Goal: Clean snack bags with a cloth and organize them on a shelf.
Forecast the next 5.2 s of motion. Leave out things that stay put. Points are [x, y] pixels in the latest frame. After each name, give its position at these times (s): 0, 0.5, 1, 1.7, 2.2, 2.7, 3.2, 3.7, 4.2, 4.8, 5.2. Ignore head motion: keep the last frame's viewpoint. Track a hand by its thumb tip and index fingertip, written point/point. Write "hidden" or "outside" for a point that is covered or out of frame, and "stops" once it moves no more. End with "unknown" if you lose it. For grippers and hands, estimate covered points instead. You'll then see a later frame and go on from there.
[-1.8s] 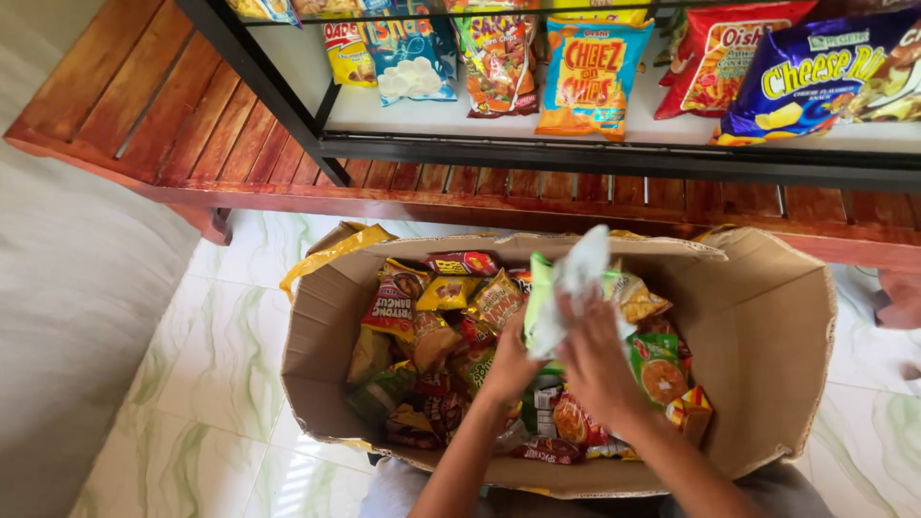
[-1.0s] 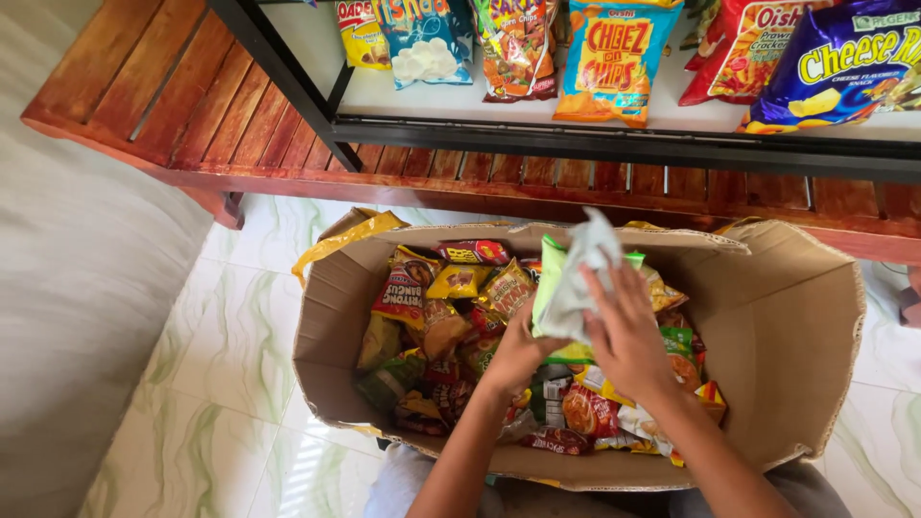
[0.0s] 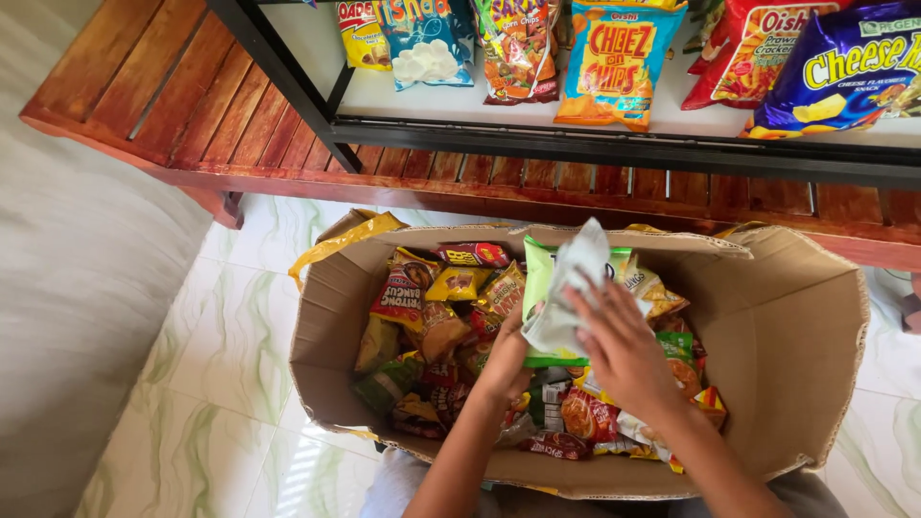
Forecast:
pale blue-grey cloth: [570, 288] [636, 337] [681, 302] [554, 303] [587, 370] [587, 370] [587, 370] [587, 370] [569, 347] [516, 264] [509, 311]
light green Tater Thins bag: [553, 299] [581, 303] [541, 290] [537, 279] [572, 317] outside [894, 105] outside stops
gold Crispy Patata bag: [502, 292] [502, 292] [502, 292] [502, 292] [502, 292] [502, 292] [502, 292] [502, 292] [502, 292] [502, 292] [507, 321]
dark blue Cheese Ring bag: [838, 75] [838, 75] [838, 75] [838, 75] [838, 75] [811, 94] [778, 78] [789, 73] stops
left hand: [542, 321]/[548, 289] [546, 308]/[560, 296] [522, 299]/[525, 283] [514, 306]/[529, 301] [533, 321]/[533, 300] [757, 194]/[786, 132] [686, 136]/[729, 102] [608, 240]/[613, 194] [530, 383]/[539, 341] [512, 358]/[508, 329] [523, 364]/[521, 331]
right hand: [579, 331]/[571, 286] [608, 312]/[609, 306] [681, 299]/[676, 282] [547, 370]/[528, 327] [617, 337]/[615, 309] outside [883, 138]/outside [844, 199]/outside [602, 374]/[577, 349] [540, 289]/[527, 260] [524, 309]/[517, 304]

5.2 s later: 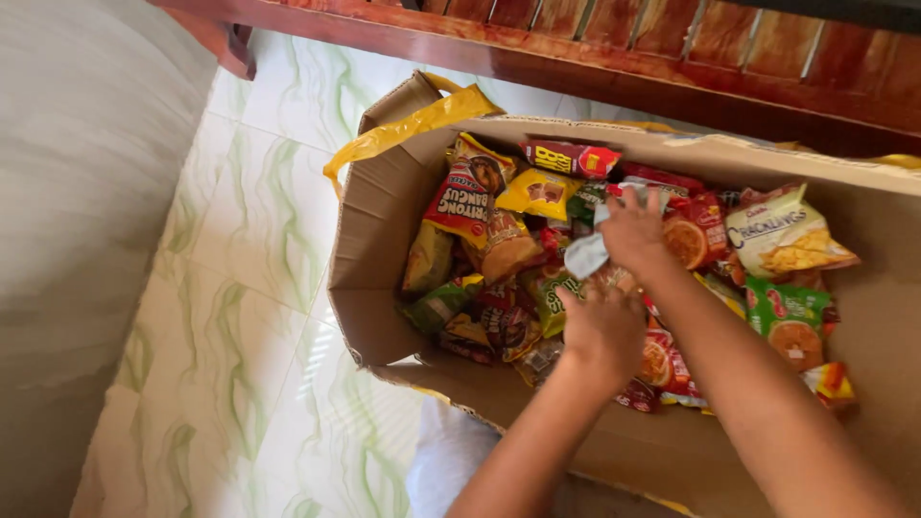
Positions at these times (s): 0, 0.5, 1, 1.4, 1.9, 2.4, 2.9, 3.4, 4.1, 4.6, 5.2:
pale blue-grey cloth: [593, 245] outside outside [847, 438] [861, 477] [765, 500] [778, 468] [813, 456] [800, 453] [760, 491] [800, 423]
gold Crispy Patata bag: [619, 279] [848, 447] [759, 409] [772, 457] [783, 479] [803, 429] [812, 413] [729, 481] [774, 446] [809, 418] [771, 433]
left hand: [628, 334]/[626, 288] [755, 417]/[746, 316] [703, 384]/[652, 317] [735, 432]/[727, 372] [734, 442]/[734, 386] [689, 402]/[696, 352] [689, 402]/[694, 366] [701, 416]/[718, 379] [699, 415]/[709, 371] [696, 396]/[701, 353] [672, 367]/[703, 345]
right hand: [610, 241]/[601, 233] [851, 383]/[865, 309] outside [773, 449]/[792, 395] [796, 478]/[803, 430] [723, 512]/[723, 455] [739, 492]/[739, 434] [754, 470]/[764, 418] [739, 470]/[745, 419] [713, 513]/[718, 455] [744, 436]/[761, 386]

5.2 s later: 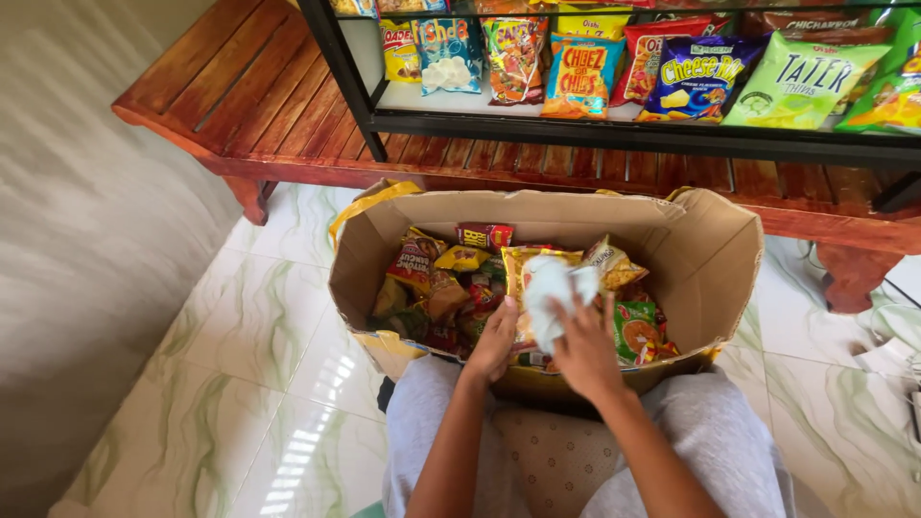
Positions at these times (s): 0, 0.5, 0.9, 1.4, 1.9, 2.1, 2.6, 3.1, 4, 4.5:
pale blue-grey cloth: [555, 295] [567, 297] [566, 319] [586, 348] [560, 306] [596, 291] [610, 291] [627, 298] [581, 291] [556, 312]
gold Crispy Patata bag: [532, 288] [523, 282] [554, 287] [560, 280] [530, 281] [552, 295] [561, 313] [574, 319] [548, 316] [545, 322]
left hand: [509, 299]/[533, 299] [492, 289]/[524, 291] [498, 295]/[534, 283] [522, 308]/[536, 298] [543, 321]/[521, 271] [562, 332]/[547, 286] [534, 313]/[558, 300] [542, 319]/[571, 312] [521, 307]/[563, 306] [521, 317]/[547, 316]
right hand: [554, 334]/[551, 299] [566, 328]/[570, 290] [553, 330]/[565, 307] [580, 333]/[576, 316] [557, 340]/[564, 303] [577, 314]/[585, 289] [591, 303]/[593, 289] [613, 300]/[618, 284] [558, 316]/[564, 294] [526, 340]/[526, 310]

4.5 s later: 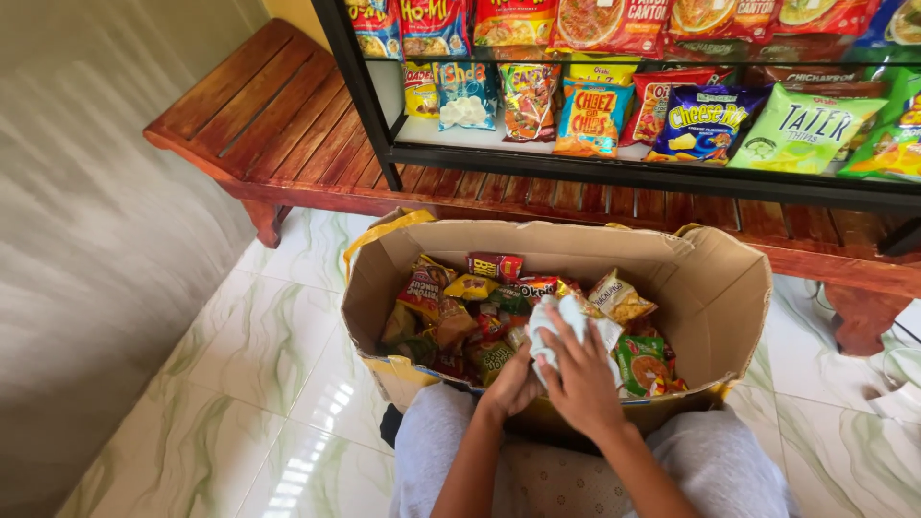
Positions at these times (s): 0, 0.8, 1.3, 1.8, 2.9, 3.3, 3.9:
pale blue-grey cloth: [567, 331] [585, 310] [544, 326] [607, 365] [642, 329] [636, 319] [600, 326]
gold Crispy Patata bag: [556, 341] [552, 350] [537, 288] [598, 324] [565, 325] [588, 349] [558, 325]
left hand: [531, 336]/[557, 336] [536, 326]/[572, 329] [497, 315]/[536, 307] [593, 373]/[580, 314] [570, 352]/[537, 303] [587, 396]/[566, 318] [561, 349]/[546, 319]
right hand: [537, 358]/[537, 328] [565, 339]/[569, 310] [526, 368]/[524, 340] [633, 323]/[609, 307] [654, 325]/[652, 316] [611, 333]/[628, 312] [575, 356]/[587, 330]

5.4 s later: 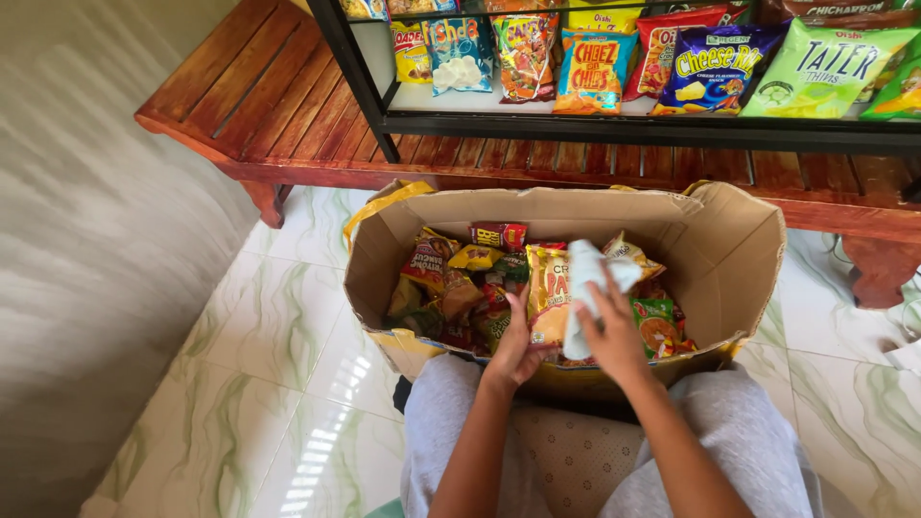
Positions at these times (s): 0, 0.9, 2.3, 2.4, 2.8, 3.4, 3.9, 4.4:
pale blue-grey cloth: [593, 291] [588, 295] [566, 310] [586, 304] [564, 315] [606, 367] stops
gold Crispy Patata bag: [554, 295] [556, 318] [548, 282] [550, 294] [538, 286] [565, 311] [525, 130] [506, 92]
left hand: [507, 293]/[538, 279] [544, 309]/[563, 302] [507, 291]/[524, 285] [514, 292]/[551, 294] [511, 293]/[524, 278] [523, 318]/[555, 311] [522, 150]/[501, 135] [501, 150]/[493, 128]
right hand: [578, 307]/[587, 284] [576, 323]/[575, 301] [567, 350]/[562, 341] [576, 330]/[577, 314] [553, 362]/[552, 344] [608, 317]/[595, 318] [552, 138]/[566, 110] [540, 124]/[547, 98]

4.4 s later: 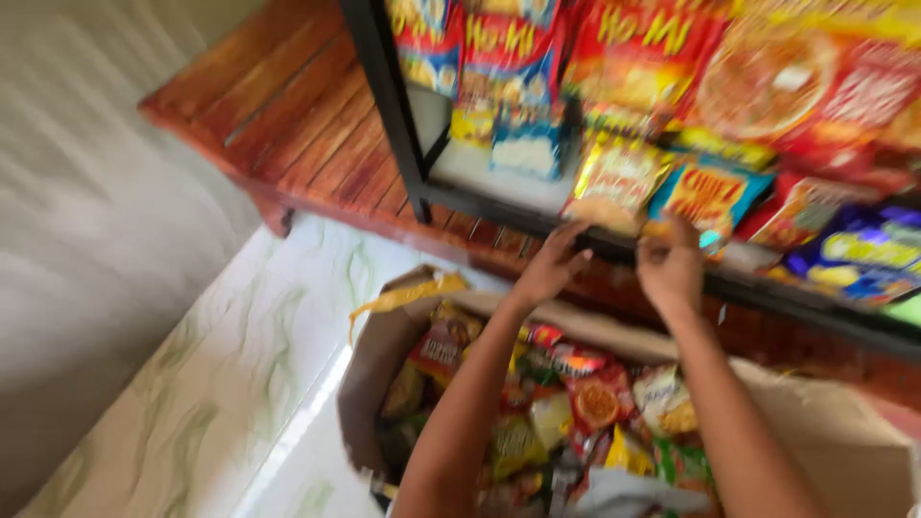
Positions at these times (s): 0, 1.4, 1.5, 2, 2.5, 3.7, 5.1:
pale blue-grey cloth: [633, 494] [633, 494] [633, 494] [633, 494] [601, 507] [682, 400] [705, 431]
gold Crispy Patata bag: hidden [581, 348] [586, 348] [630, 367] [616, 383] [583, 379] [621, 412]
left hand: [589, 252]/[585, 219] [535, 365]/[493, 319] [560, 366]/[525, 329] [612, 427]/[598, 347] [594, 414]/[581, 346] [553, 405]/[564, 372] [583, 375]/[626, 388]
right hand: [649, 237]/[668, 209] [648, 408]/[634, 392] [645, 411]/[629, 394] [643, 426]/[639, 401] [653, 493]/[633, 457] [745, 465]/[763, 457] [813, 428]/[788, 407]

